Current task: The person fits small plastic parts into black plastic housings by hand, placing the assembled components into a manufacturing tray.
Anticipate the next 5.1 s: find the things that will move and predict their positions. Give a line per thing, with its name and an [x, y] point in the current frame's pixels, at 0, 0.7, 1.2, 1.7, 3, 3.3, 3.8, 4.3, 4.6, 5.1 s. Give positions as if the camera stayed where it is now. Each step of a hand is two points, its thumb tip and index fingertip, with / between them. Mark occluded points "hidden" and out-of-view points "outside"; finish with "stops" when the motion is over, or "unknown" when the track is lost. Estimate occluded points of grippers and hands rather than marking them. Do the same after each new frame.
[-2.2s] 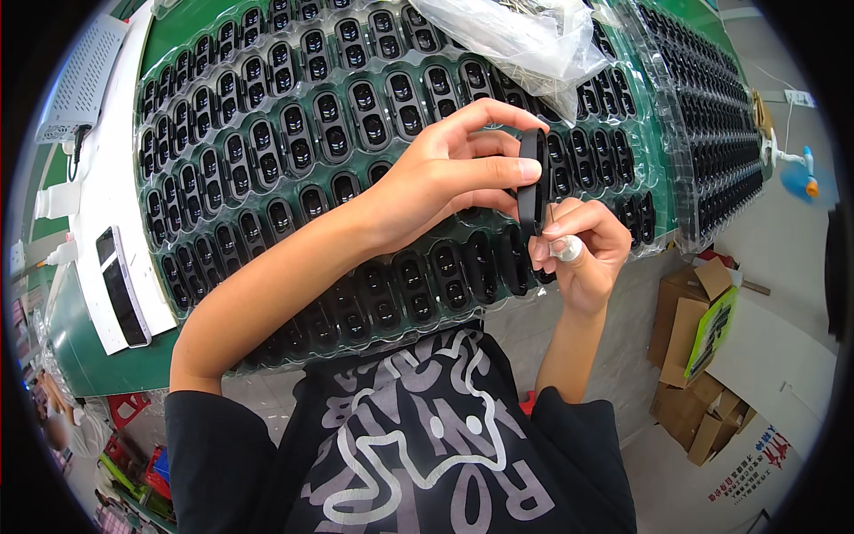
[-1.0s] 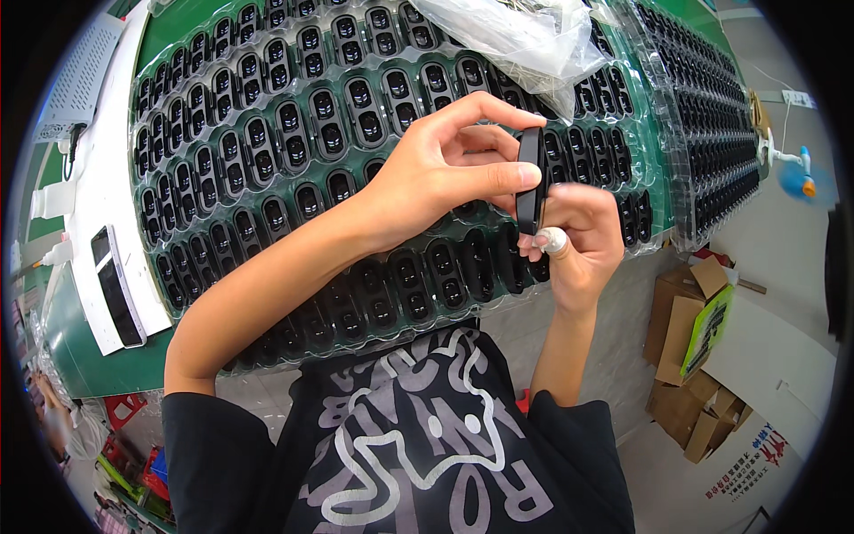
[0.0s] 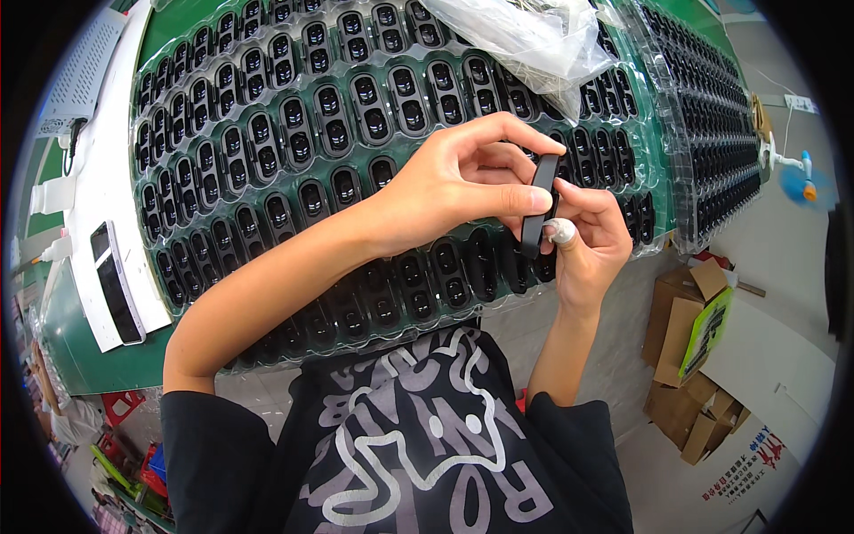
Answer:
black oval plastic housing: [539, 206] [543, 194] [648, 156] hidden hidden hidden hidden hidden hidden hidden
black oval plastic housing: [151, 211] [151, 211] [151, 211] [151, 211] [152, 214] [151, 217] [168, 206] [272, 213] [276, 225] [287, 239]
thin metal pin: hidden hidden hidden hidden hidden hidden outside [348, 211] [313, 259] [307, 259]
left hand: [542, 204]/[554, 153] [542, 187]/[546, 137] [544, 166]/[544, 139] [427, 147]/[433, 128] [156, 226]/[139, 208] [145, 229]/[139, 224] [153, 211]/[153, 190] [244, 202]/[238, 172] [255, 207]/[253, 174] [265, 219]/[269, 193]
right hand: [547, 221]/[560, 181] [537, 241]/[555, 218] [657, 186]/[657, 168] [628, 117]/[620, 86] [500, 5]/[504, 2] [511, 1]/outside outside [356, 222]/[350, 187] [324, 279]/[309, 264] [323, 284]/[302, 273]

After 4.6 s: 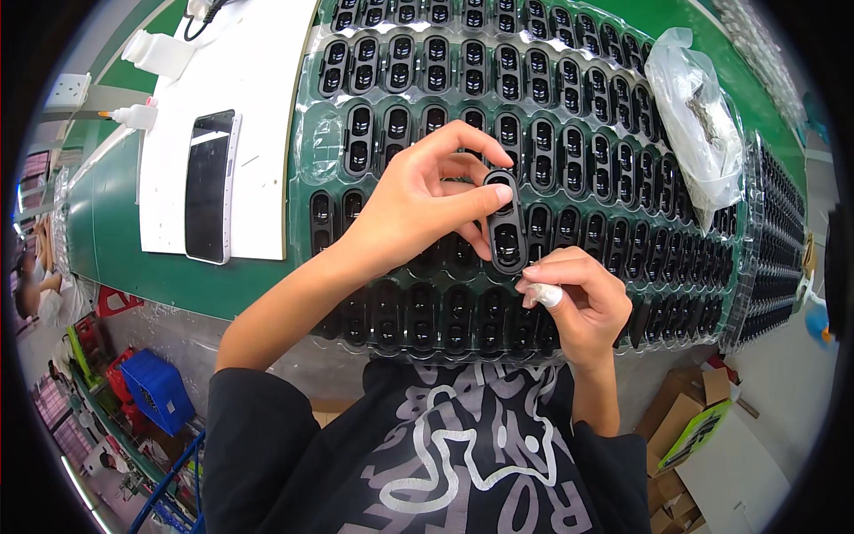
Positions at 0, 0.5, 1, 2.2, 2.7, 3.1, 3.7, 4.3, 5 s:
black oval plastic housing: [504, 222] [503, 238] [509, 233] [516, 247] stops
thin metal pin: [528, 268] [520, 265] hidden [533, 244] [531, 246] [535, 248] [532, 249] [538, 248] [532, 243]
left hand: [508, 199]/[501, 163] [504, 213]/[506, 188] [513, 226]/[511, 187] [518, 238]/[496, 203] [516, 243]/[490, 213] [518, 243]/[495, 209] [517, 246]/[491, 215] [520, 241]/[495, 206] [510, 238]/[485, 204]
right hand: [528, 288]/[527, 272] [521, 292]/[516, 277] [523, 276]/[518, 261] [542, 260]/[552, 254] [540, 261]/[549, 260] [539, 265]/[554, 265] [540, 264]/[549, 264] [543, 261]/[555, 261] [539, 258]/[552, 255]

